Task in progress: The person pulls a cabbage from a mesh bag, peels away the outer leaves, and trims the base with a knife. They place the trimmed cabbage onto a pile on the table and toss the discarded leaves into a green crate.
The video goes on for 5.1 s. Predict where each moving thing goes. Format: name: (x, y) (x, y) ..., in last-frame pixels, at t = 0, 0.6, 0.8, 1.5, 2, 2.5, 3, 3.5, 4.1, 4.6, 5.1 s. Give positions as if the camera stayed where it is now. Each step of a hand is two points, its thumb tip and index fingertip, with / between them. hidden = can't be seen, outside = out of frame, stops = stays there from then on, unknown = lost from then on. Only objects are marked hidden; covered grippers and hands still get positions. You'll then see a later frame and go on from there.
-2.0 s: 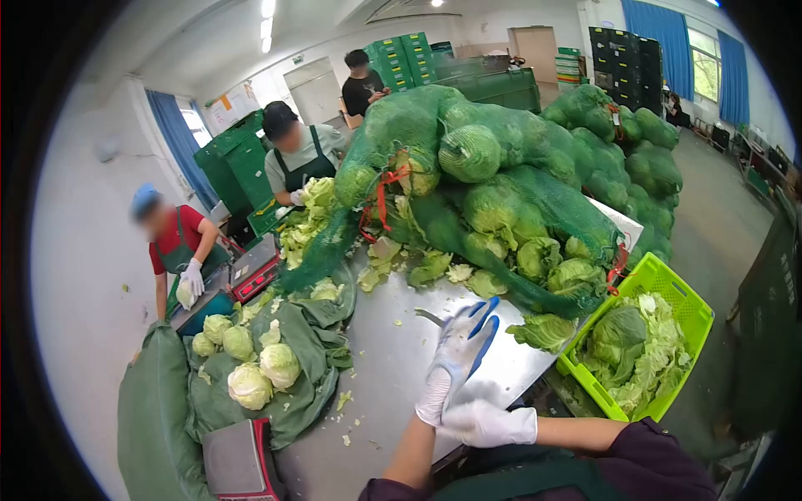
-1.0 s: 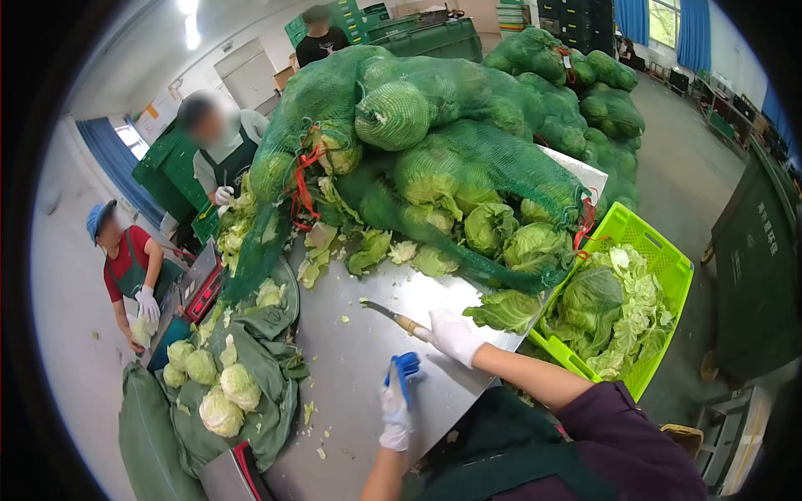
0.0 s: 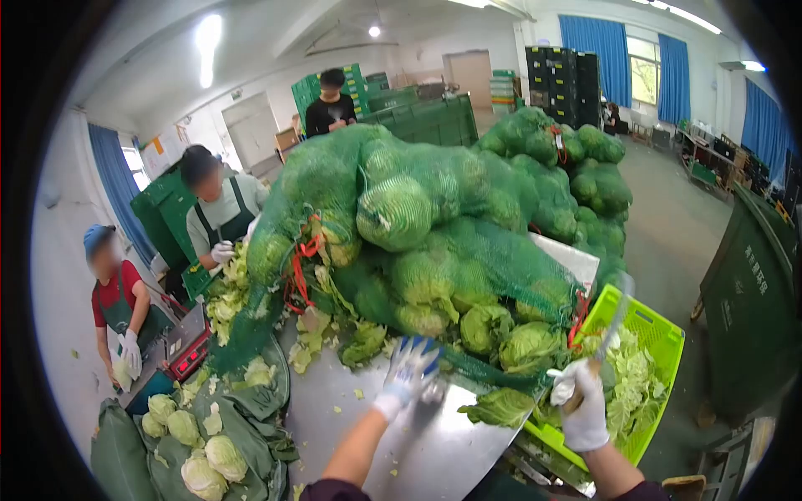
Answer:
curved knife with wooden handle: (599, 356) (622, 404) (631, 427) outside hidden (559, 344) (545, 394) (586, 381) (452, 431) (439, 454) (446, 473)
large pale green cabbage: (533, 349) (533, 349) (533, 349) (533, 349) (533, 349) (533, 349) (507, 380) (509, 384) (418, 438) (397, 461) (406, 472)
left hand: (436, 370)/(437, 349) (415, 475)/(411, 460) (415, 476)/(411, 461) (416, 476)/(410, 461) (416, 476)/(412, 460) (539, 334)/(538, 319) (490, 406)/(482, 386) (512, 361)/(508, 347) (408, 445)/(384, 423) (394, 469)/(372, 437) (421, 482)/(387, 460)
right hand: (569, 373)/(571, 379) outside outside outside unknown

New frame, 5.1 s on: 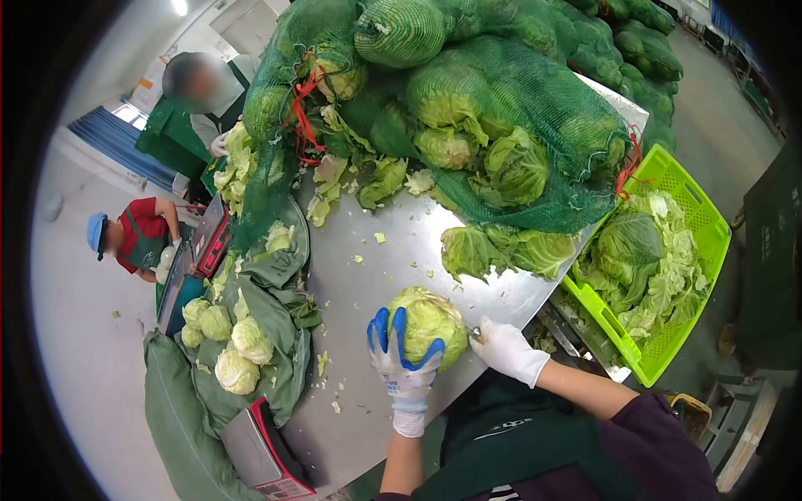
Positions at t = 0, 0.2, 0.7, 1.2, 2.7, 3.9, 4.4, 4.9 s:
curved knife with wooden handle: (472, 332) (467, 327) (475, 321) (454, 297) (417, 319) (414, 300) (443, 250) hidden
large pale green cabbage: (426, 329) (425, 328) (422, 323) (417, 326) (393, 337) (406, 342) (413, 336) (419, 330)
left hand: (441, 343)/(402, 314) (439, 340)/(399, 312) (431, 326)/(403, 303) (412, 324)/(387, 307) (388, 330)/(350, 316) (397, 328)/(378, 305) (399, 329)/(378, 304) (407, 316)/(373, 291)
right hand: (471, 340)/(483, 333) (477, 337)/(484, 332) (483, 326)/(481, 323) (465, 306)/(465, 300) (429, 333)/(440, 298) (414, 337)/(430, 280) (445, 268)/(455, 247) (430, 265)/(449, 262)

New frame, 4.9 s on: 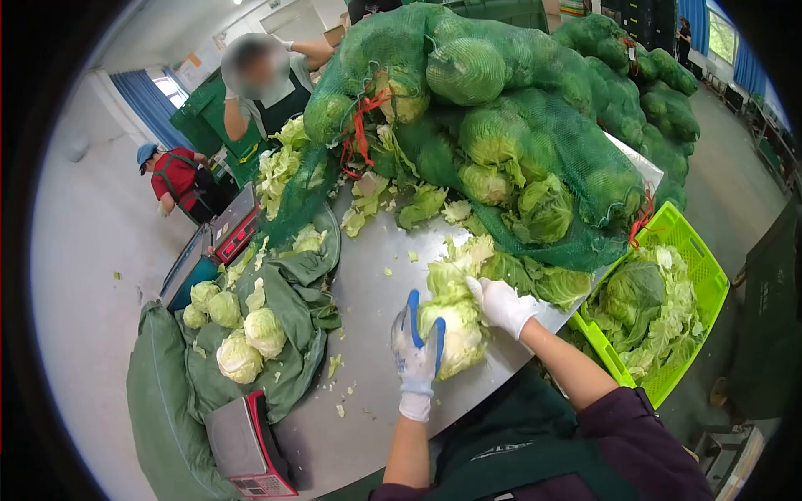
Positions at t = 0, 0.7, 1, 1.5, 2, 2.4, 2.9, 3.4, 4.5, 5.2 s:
curved knife with wooden handle: hidden hidden hidden hidden (448, 298) (445, 294) (441, 289) (438, 284) (439, 316) hidden
large pale green cabbage: (451, 336) (435, 343) (411, 340) (432, 334) (429, 340) (425, 349) (427, 353) (440, 354) (434, 327) (447, 331)
left hand: (440, 324)/(411, 297) (413, 338)/(399, 317) (379, 365)/(375, 355) (418, 327)/(404, 307) (412, 332)/(401, 315) (403, 334)/(391, 324) (413, 342)/(398, 320) (446, 362)/(433, 335) (406, 309)/(406, 297) (424, 321)/(418, 306)
right hand: (464, 283)/(477, 285) (455, 284)/(475, 285) (446, 328)/(445, 312) (452, 326)/(472, 307) (444, 318)/(469, 286) (439, 311)/(461, 285) (463, 275)/(479, 268) (434, 304)/(453, 297) (450, 325)/(456, 291) (442, 283)/(457, 280)

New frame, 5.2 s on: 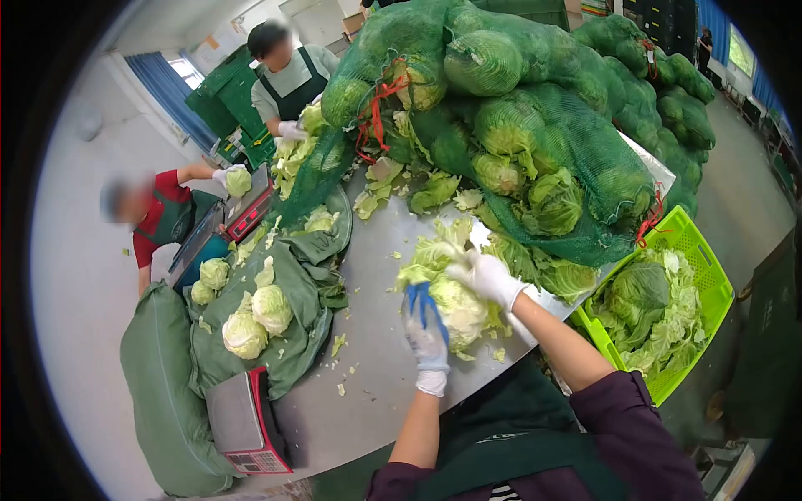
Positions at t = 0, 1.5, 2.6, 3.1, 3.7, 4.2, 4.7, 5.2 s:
curved knife with wooden handle: hidden hidden (487, 256) (476, 287) (460, 302) (446, 314) (457, 284) (468, 254)
large pale green cabbage: (451, 314) (465, 309) (445, 320) (427, 317) (442, 324) (418, 329) (406, 341) (405, 368)
left hand: (430, 303)/(424, 288) (452, 294)/(441, 283) (422, 327)/(414, 309) (388, 312)/(388, 300) (442, 323)/(424, 301) (419, 313)/(406, 290) (424, 357)/(400, 322) (426, 403)/(394, 373)
right hand: (450, 268)/(465, 266) (497, 253)/(503, 280) (479, 271)/(489, 269) (474, 308)/(473, 298) (442, 278)/(461, 273) (435, 341)/(447, 330) (441, 297)/(468, 272) (458, 279)/(474, 264)

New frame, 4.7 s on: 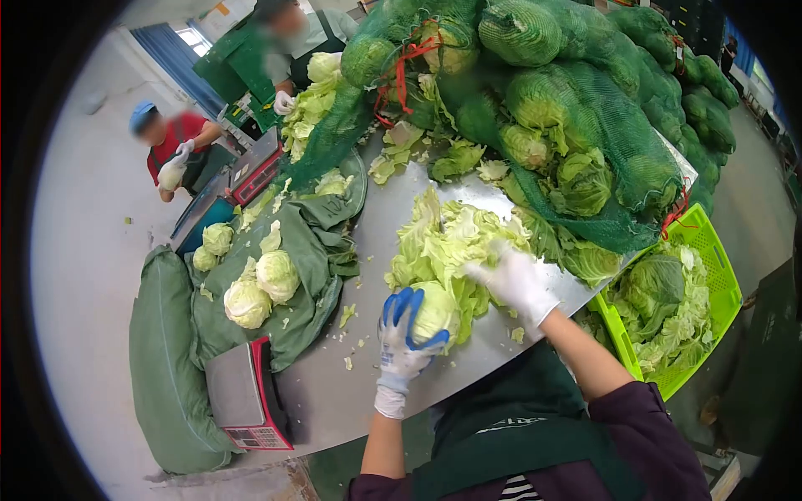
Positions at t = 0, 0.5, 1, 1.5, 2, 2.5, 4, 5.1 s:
curved knife with wooden handle: (481, 257) (494, 227) (435, 310) (461, 283) (492, 249) hidden (463, 289) (541, 271)
large pale green cabbage: (426, 316) (423, 346) (424, 342) (406, 329) (447, 315) (435, 330) (426, 346) (235, 256)
left hand: (444, 334)/(420, 295) (443, 383)/(412, 350) (453, 373)/(414, 340) (388, 356)/(368, 328) (406, 337)/(432, 309) (390, 352)/(428, 324) (392, 354)/(394, 328) (241, 269)/(226, 258)
right hand: (468, 270)/(495, 246) (482, 252)/(499, 238) (439, 333)/(452, 329) (456, 272)/(474, 238) (474, 269)/(471, 276) (461, 323)/(472, 279) (453, 331)/(460, 330) (544, 294)/(550, 268)

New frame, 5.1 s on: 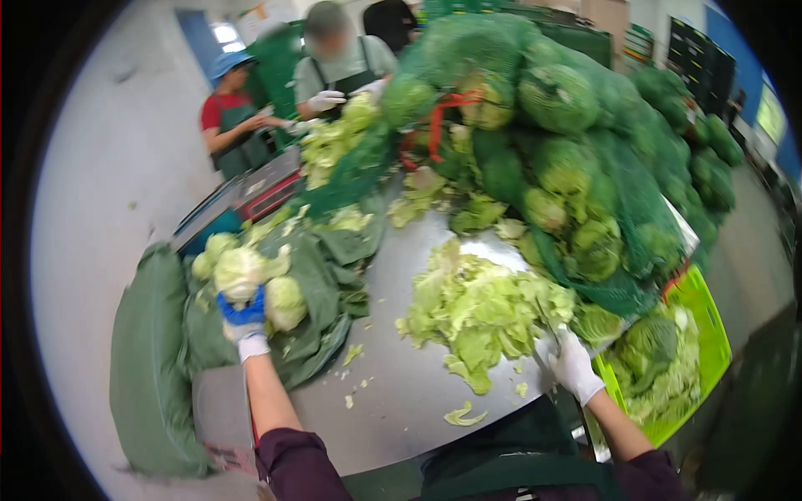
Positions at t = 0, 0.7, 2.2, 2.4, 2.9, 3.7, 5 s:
curved knife with wooden handle: (550, 331) hidden (693, 322) (678, 284) (624, 253) (541, 282) hidden
large pale green cabbage: (242, 274) (281, 156) stops
small leafy green cabbage: (595, 249) (595, 249) (595, 249) (595, 249) (597, 258) (519, 312) (534, 341)
bunch of loose cabbage leaves: (482, 307) (497, 298) (659, 357) stops
left hand: (250, 290)/(235, 276) (472, 324)/(462, 280) (595, 336)/(605, 312) (604, 306)/(614, 293) (592, 264)/(591, 227) (524, 330)/(515, 305) (553, 334)/(537, 302)
right hand: (550, 352)/(558, 329) (549, 313)/(567, 292) (687, 335)/(689, 325) (675, 308)/(671, 296) (610, 275)/(613, 259) (542, 297)/(539, 291) (555, 360)/(554, 358)

